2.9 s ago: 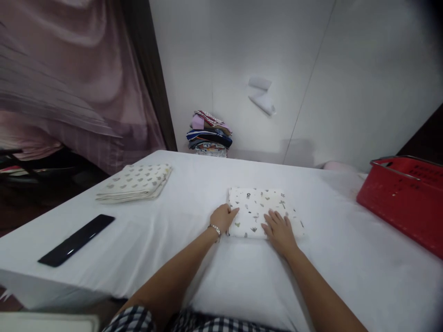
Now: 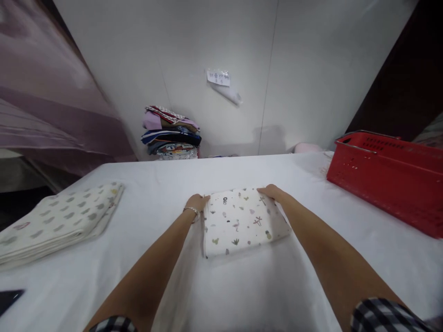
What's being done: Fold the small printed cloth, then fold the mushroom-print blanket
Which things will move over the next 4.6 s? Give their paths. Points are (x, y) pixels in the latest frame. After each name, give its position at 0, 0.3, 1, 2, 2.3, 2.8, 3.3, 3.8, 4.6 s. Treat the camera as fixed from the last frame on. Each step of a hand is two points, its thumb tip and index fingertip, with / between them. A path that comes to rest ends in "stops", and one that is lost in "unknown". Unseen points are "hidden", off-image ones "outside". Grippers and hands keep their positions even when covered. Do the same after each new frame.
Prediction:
small white printed cloth: (242, 220) (242, 219) (248, 215) (249, 219) (248, 219) (248, 218) (247, 217) (247, 216) (227, 232)
left hand: (209, 197)/(204, 201) (209, 196)/(205, 201) (209, 215)/(207, 219) (215, 247)/(204, 248) (214, 251)/(207, 252) (210, 250)/(204, 258) (220, 211)/(210, 210) (220, 207)/(209, 207) (192, 214)/(184, 217)
right hand: (257, 190)/(264, 192) (258, 188)/(262, 190) (280, 205)/(280, 208) (285, 222)/(287, 216) (286, 221)/(288, 217) (284, 224)/(287, 217) (277, 206)/(284, 201) (274, 202)/(281, 198) (256, 204)/(265, 195)

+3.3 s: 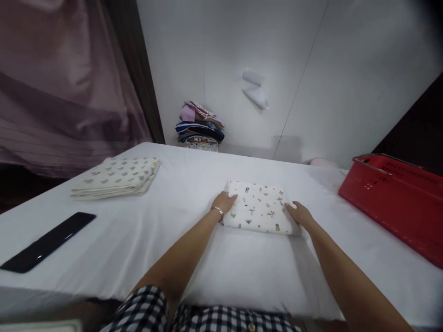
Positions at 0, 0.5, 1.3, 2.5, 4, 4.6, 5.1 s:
small white printed cloth: (258, 207) (257, 207) (238, 215) (235, 217) stops
left hand: (237, 195)/(227, 194) (237, 193)/(226, 192) (214, 192)/(205, 194) (214, 194)/(209, 198) (212, 186)/(213, 187) stops
right hand: (286, 204)/(293, 202) (284, 200)/(291, 199) (267, 198)/(276, 193) (243, 196)/(243, 190) (219, 187)/(217, 188) stops

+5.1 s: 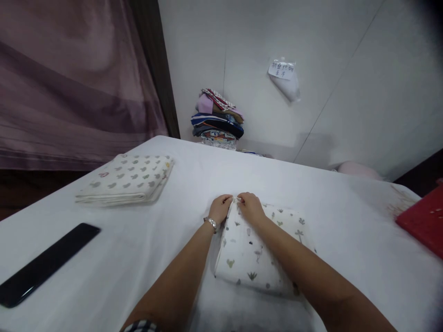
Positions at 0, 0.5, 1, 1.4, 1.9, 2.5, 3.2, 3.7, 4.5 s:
small white printed cloth: (262, 247) (262, 248) (262, 247) (261, 248) (261, 248) (263, 244) (266, 241) (266, 244) (271, 252)
left hand: (231, 198)/(234, 198) (231, 198)/(234, 198) (232, 199)/(233, 200) (232, 202)/(234, 206) (230, 198)/(232, 204) (232, 200)/(232, 199) (240, 281)/(246, 264) (260, 286)/(273, 282) (254, 251)/(268, 245)
right hand: (241, 202)/(237, 199) (240, 200)/(240, 202) (240, 201)/(236, 200) (240, 202)/(236, 201) (239, 202)/(232, 200) (297, 219)/(295, 211) (277, 214)/(274, 202) (273, 218)/(269, 206) (273, 293)/(270, 241)

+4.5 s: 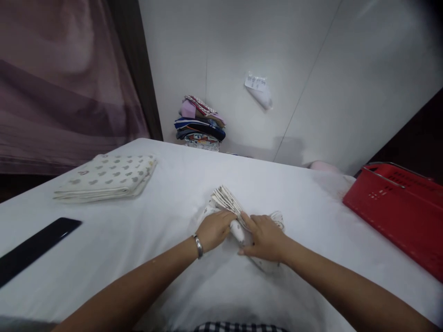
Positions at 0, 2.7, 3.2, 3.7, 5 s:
cream mushroom-print blanket: (109, 176) (109, 176) (109, 179) (176, 182) (254, 202)
left hand: (227, 227)/(238, 221) (174, 206)/(179, 202) (126, 197)/(120, 186) (185, 185)/(189, 179) (207, 233)/(210, 228)
right hand: (240, 254)/(240, 218) (242, 262)/(231, 267) unknown

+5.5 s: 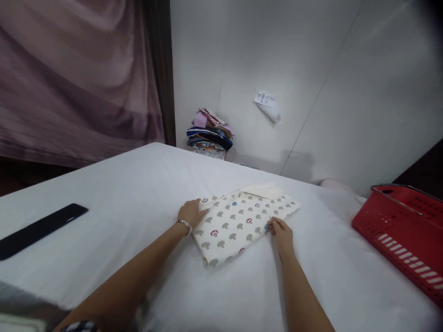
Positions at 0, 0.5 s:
left hand: (206, 210)/(202, 202) (229, 243)/(232, 239)
right hand: (273, 220)/(272, 218) (272, 215)/(264, 214)

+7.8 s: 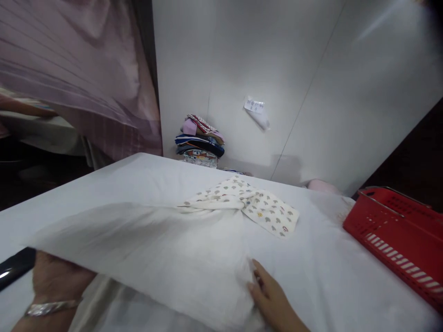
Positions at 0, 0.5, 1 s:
cream mushroom-print blanket: (197, 240) (195, 242) (244, 273)
right hand: (251, 286)/(252, 262) (310, 266)/(303, 249) (367, 319)/(358, 297)

